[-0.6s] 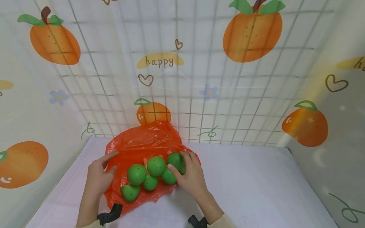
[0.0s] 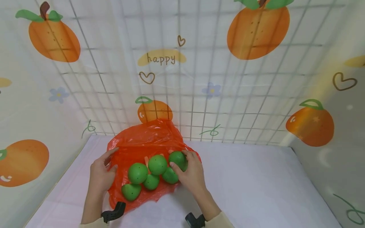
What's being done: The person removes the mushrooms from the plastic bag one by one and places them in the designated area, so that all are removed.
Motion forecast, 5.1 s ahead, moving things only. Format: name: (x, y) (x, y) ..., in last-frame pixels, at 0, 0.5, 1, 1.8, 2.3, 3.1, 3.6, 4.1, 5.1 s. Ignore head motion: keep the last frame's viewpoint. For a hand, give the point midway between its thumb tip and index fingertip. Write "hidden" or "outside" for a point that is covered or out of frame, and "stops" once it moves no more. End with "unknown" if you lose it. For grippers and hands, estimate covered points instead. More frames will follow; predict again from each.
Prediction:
green-capped toy mushroom: (177, 160) (177, 160) (177, 160) (178, 156) (184, 151) (209, 142) (219, 142) (224, 144) (225, 151)
right hand: (188, 155) (189, 155) (190, 155) (192, 152) (197, 148) (223, 140) (233, 139) (237, 142) (237, 150)

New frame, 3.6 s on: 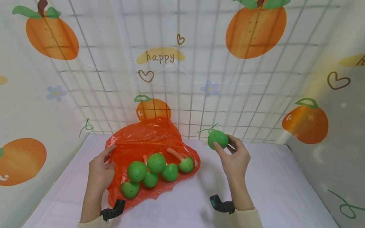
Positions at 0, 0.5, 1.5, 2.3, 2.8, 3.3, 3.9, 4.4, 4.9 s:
green-capped toy mushroom: (217, 140) (222, 142) (223, 149) (220, 154) (219, 156) (219, 157) (218, 158) (216, 159) (215, 160)
right hand: (231, 137) (235, 140) (235, 148) (233, 153) (232, 156) (231, 155) (231, 154) stops

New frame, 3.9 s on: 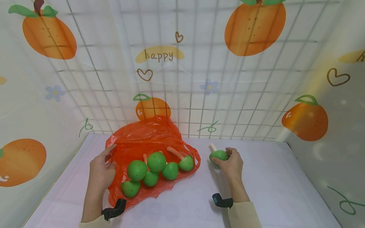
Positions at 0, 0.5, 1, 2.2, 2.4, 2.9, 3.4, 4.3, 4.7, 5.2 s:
green-capped toy mushroom: (218, 156) (216, 157) (215, 159) (213, 162) stops
right hand: (231, 152) (230, 152) (229, 151) (221, 143) (216, 142) (203, 145) (192, 149) (176, 156) (175, 156) (172, 159)

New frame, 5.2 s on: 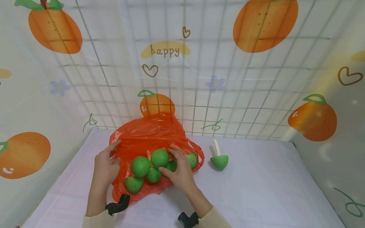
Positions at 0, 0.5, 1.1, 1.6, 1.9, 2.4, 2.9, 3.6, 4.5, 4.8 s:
green-capped toy mushroom: (160, 158) (160, 158) (160, 158) (161, 155) (163, 153) (169, 147) (181, 141) (213, 130) (240, 132) (240, 135)
right hand: (176, 157) (175, 156) (174, 155) (175, 152) (177, 150) (184, 146) (197, 140) (228, 129) (253, 131) (253, 133)

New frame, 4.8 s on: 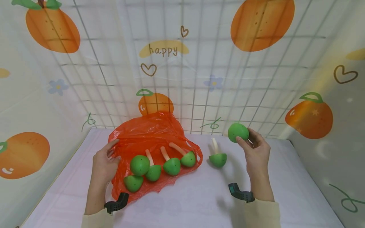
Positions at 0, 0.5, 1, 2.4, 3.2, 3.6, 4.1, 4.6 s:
green-capped toy mushroom: (238, 133) (237, 138) (236, 140) (237, 156) (235, 160) stops
right hand: (251, 132) (250, 136) (249, 139) (249, 155) (249, 160) (249, 157) (250, 148) (240, 140)

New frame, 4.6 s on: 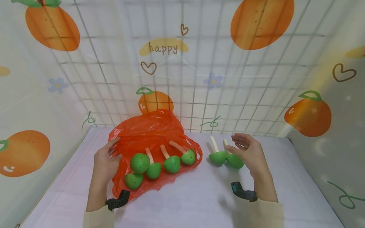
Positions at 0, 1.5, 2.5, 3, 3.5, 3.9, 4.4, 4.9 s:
green-capped toy mushroom: (140, 163) (140, 163) (140, 163) (141, 162) (148, 158) (157, 154) (174, 146) (197, 137)
right hand: (240, 138) (166, 154) (154, 158) (155, 158) (163, 155) (173, 151) (189, 145) (212, 137)

